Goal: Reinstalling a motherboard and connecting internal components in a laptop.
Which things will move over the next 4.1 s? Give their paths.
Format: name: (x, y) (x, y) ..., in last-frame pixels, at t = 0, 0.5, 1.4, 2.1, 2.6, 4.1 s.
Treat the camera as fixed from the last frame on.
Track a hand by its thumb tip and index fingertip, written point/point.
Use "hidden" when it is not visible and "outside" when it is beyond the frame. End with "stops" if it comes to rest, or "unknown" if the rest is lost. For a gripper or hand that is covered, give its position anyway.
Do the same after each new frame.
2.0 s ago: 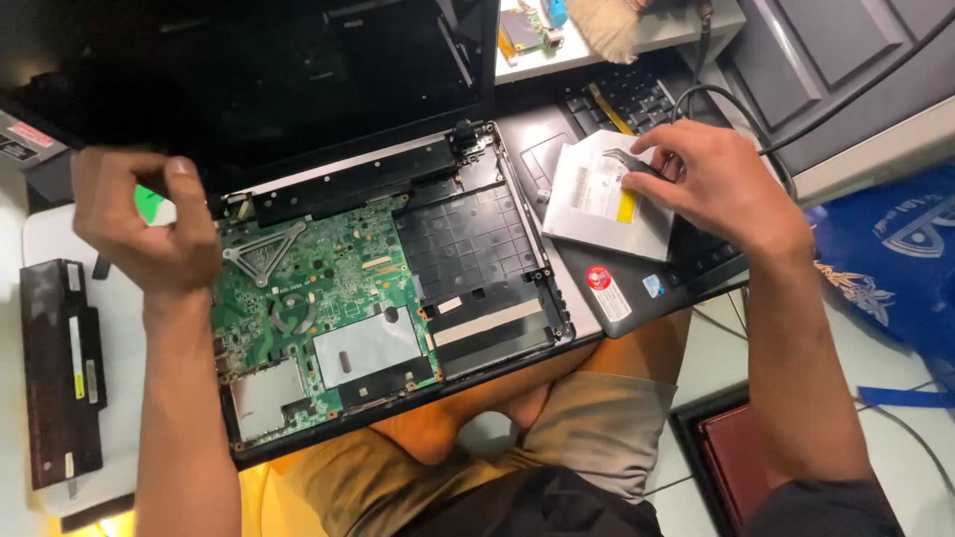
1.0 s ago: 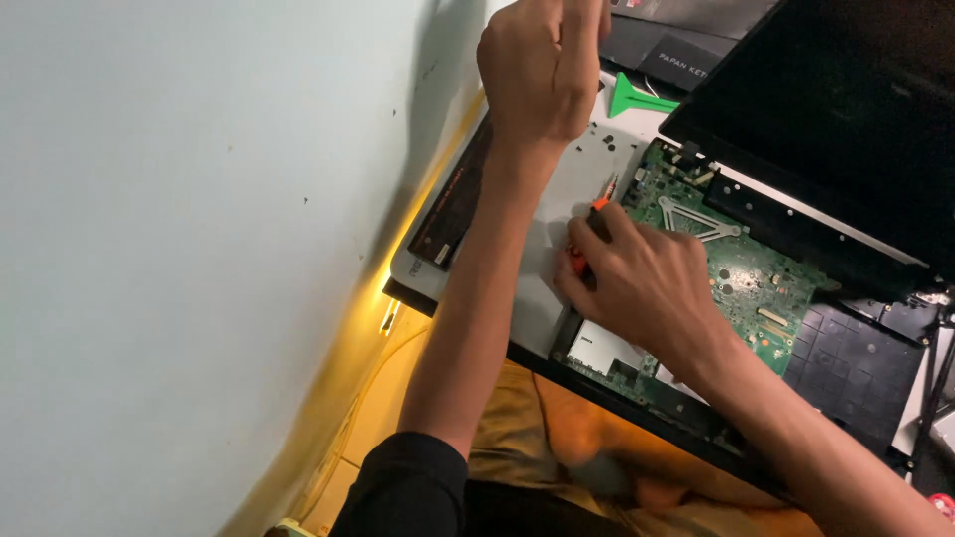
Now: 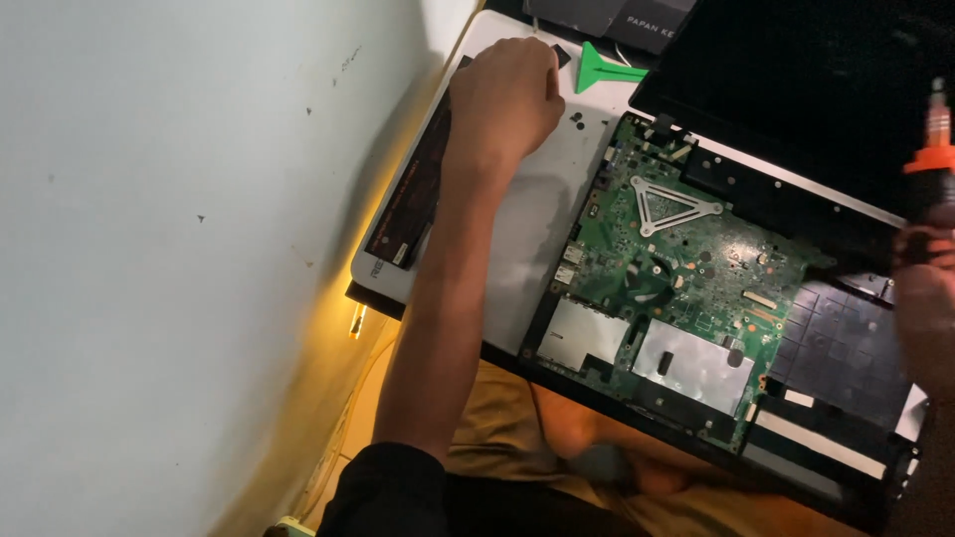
orange and black screwdriver: (934, 186) (842, 223) (806, 248) (802, 249) (807, 238) (730, 233)
left hand: (541, 98)/(547, 101) (579, 133)/(585, 133) (741, 204)/(734, 201) (731, 208)/(728, 205) (726, 206)/(723, 204) (601, 282)/(600, 230)
right hand: (907, 263)/(898, 259) (879, 245)/(869, 235) (803, 255)/(840, 237) (800, 252)/(827, 242) (804, 245)/(841, 217) (722, 247)/(727, 205)

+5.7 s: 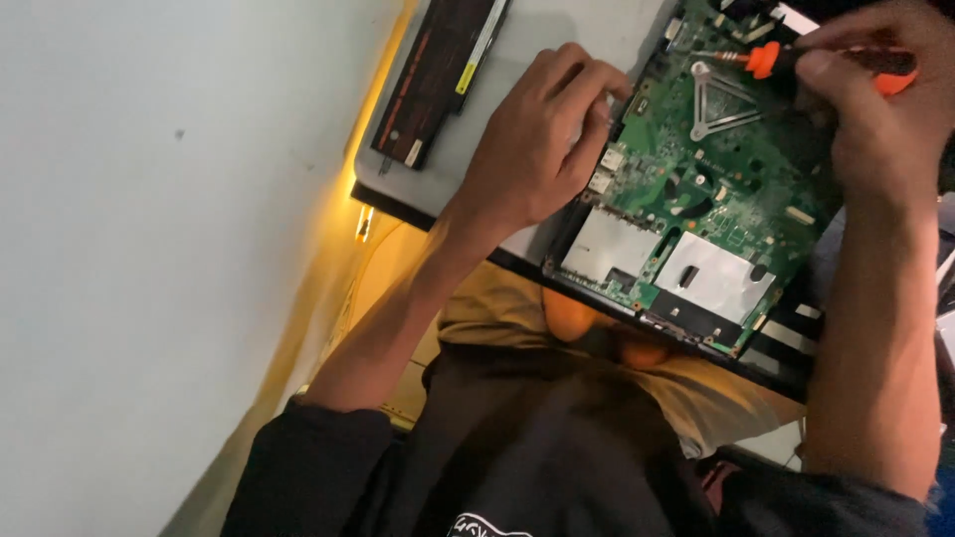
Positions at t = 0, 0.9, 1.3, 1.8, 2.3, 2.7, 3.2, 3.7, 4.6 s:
orange and black screwdriver: (806, 63) hidden hidden hidden (904, 303) (796, 364) (774, 354) (744, 349) (716, 353)
left hand: (601, 109)/(622, 96) (608, 127)/(614, 123) (610, 128)/(614, 127) (612, 100)/(620, 92) (710, 321)/(715, 316) (720, 358)/(705, 344) (714, 363)/(694, 330) (679, 325)/(698, 325) (696, 367)/(692, 334)

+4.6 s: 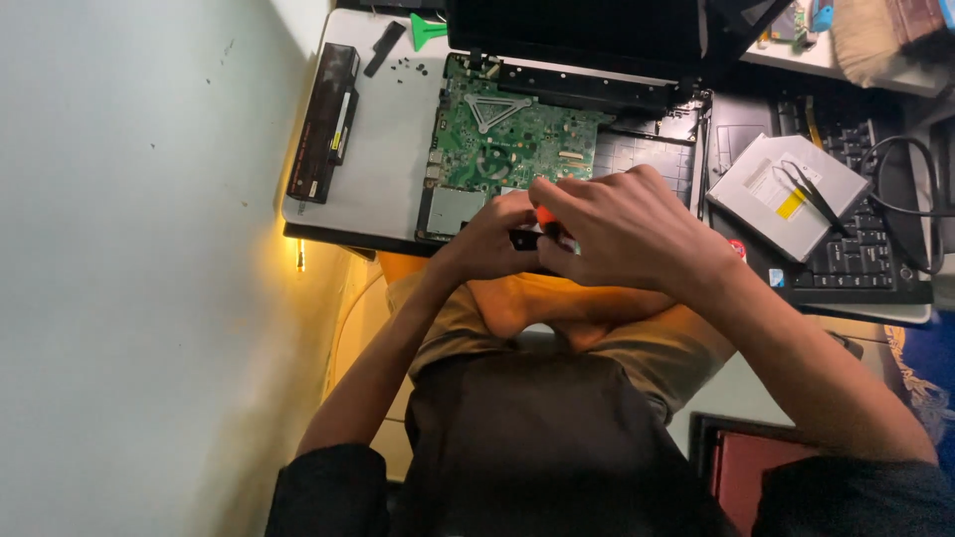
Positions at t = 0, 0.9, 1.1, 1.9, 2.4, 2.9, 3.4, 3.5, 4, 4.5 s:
orange and black screwdriver: (546, 219) (551, 232) (552, 235) hidden hidden (568, 220) (566, 217) (566, 218) (567, 225) (579, 237)
left hand: (565, 252)/(552, 235) (563, 258)/(547, 243) (566, 256)/(552, 241) (561, 252)/(545, 229) (562, 246)/(551, 230) (565, 246)/(558, 234) (568, 239)/(554, 235) (572, 241)/(562, 242) (563, 230)/(558, 236) (558, 253)/(563, 237)
right hand: (538, 240)/(559, 211) (548, 220)/(580, 217) (543, 244)/(557, 213) (556, 216)/(578, 213) (556, 215)/(591, 209) (561, 224)/(580, 203) (562, 222)/(583, 210) (557, 214)/(597, 211) (539, 230)/(596, 218) (543, 245)/(610, 205)

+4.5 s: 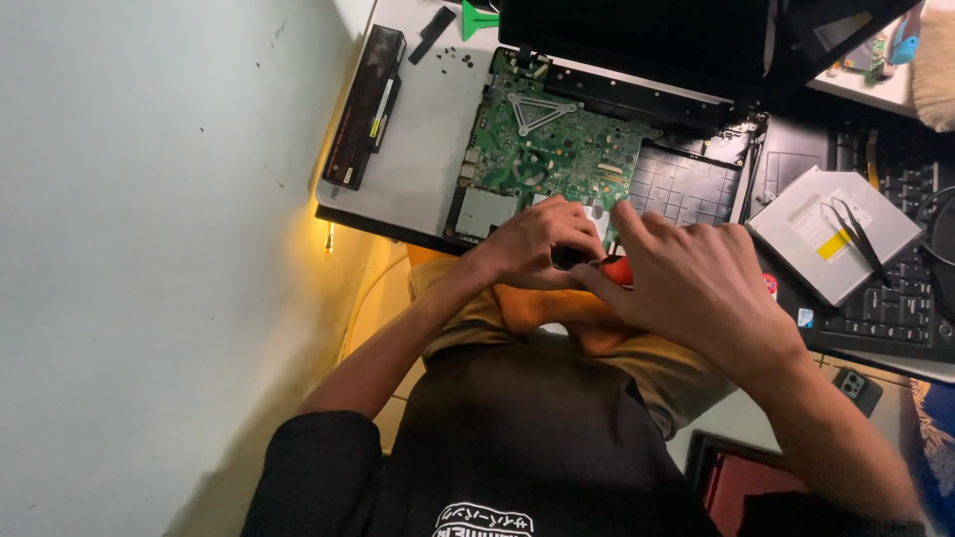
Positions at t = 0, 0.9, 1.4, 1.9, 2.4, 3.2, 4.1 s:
orange and black screwdriver: (612, 270) (587, 263) (600, 263) (592, 269) (596, 270) hidden hidden
left hand: (586, 276)/(593, 260) (598, 272)/(578, 260) (590, 275)/(594, 257) (576, 193)/(571, 137) stops
right hand: (573, 274)/(649, 241) (601, 266)/(619, 256) (599, 264)/(635, 252) (591, 286)/(606, 246) (607, 275)/(626, 255) (591, 268)/(611, 267) (588, 276)/(584, 262)

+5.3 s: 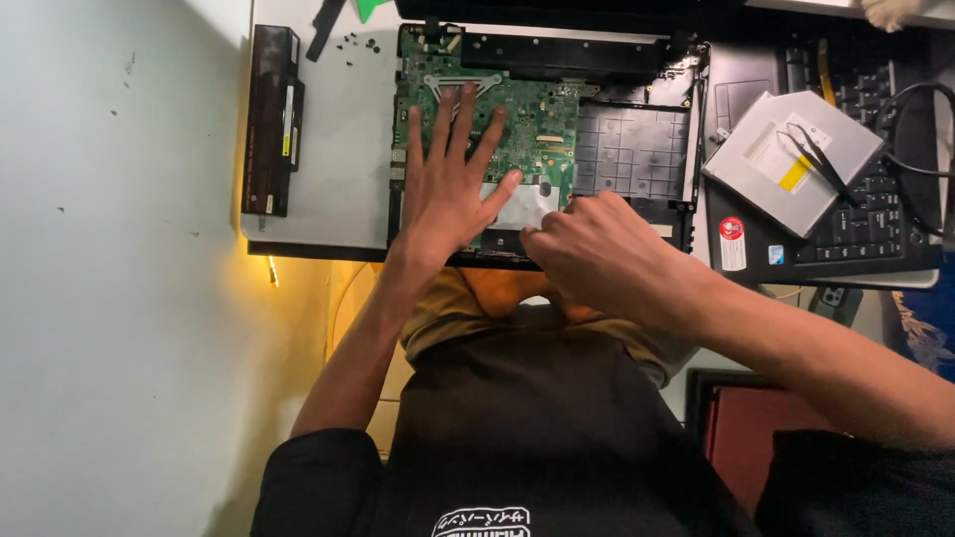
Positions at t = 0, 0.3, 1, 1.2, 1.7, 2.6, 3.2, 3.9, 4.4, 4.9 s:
orange and black screwdriver: hidden hidden (727, 137) (943, 106) outside outside outside outside (570, 340) (631, 291)
black Axioo laptop: (549, 112) (549, 112) (614, 32) (671, 16) (572, 129) (561, 137) (562, 131) (564, 139) (536, 135) (536, 135)
left hand: (520, 174)/(499, 104) (520, 171)/(500, 103) outside outside (514, 250)/(518, 227) (517, 264)/(517, 237) (514, 258)/(518, 232) (523, 248)/(512, 211) (514, 280)/(551, 294) (480, 290)/(472, 327)
right hand: (557, 258)/(556, 250) (552, 235)/(568, 227) (694, 157)/(713, 132) (904, 72)/(867, 102) outside outside outside (953, 196)/(952, 171) (530, 345)/(532, 336) (600, 273)/(598, 257)

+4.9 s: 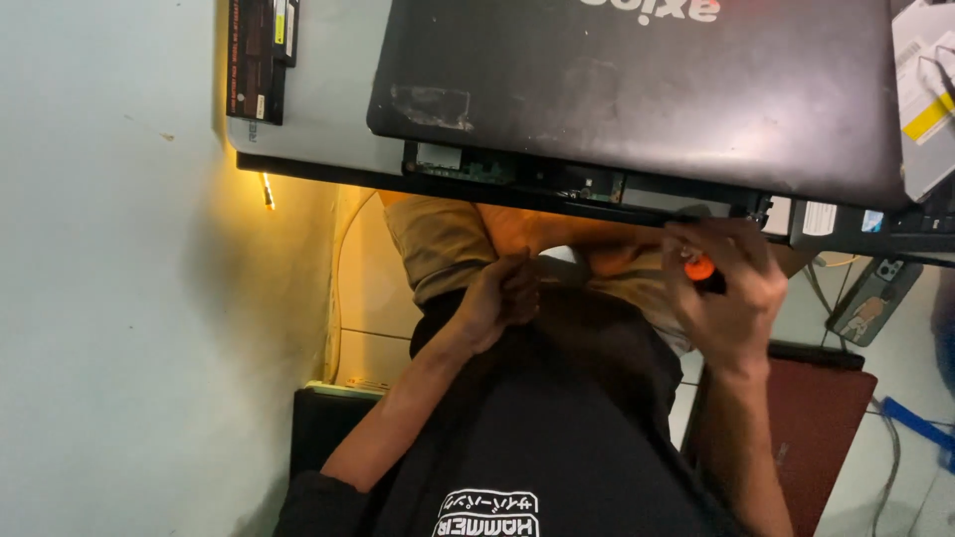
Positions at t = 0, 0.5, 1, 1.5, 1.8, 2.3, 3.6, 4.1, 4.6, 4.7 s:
orange and black screwdriver: (700, 270) (730, 206) (774, 283) (795, 304) (764, 310) (666, 275) hidden hidden outside outside
black Axioo laptop: (642, 75) (642, 75) (642, 75) (642, 75) (642, 75) (642, 75) (589, 9) outside outside outside
left hand: (520, 247)/(508, 287) outside/(374, 31) outside/(351, 9) (591, 279)/(611, 253) (626, 258)/(625, 255) (433, 220)/(432, 209) (489, 136)/(441, 78) (487, 128)/(437, 68) (501, 71)/outside (493, 70)/(482, 17)
right hand: (665, 245)/(668, 227) (709, 190)/(725, 176) (733, 268)/(733, 249) (753, 285)/(754, 279) (722, 293)/(720, 289) (639, 262)/(632, 230) unknown

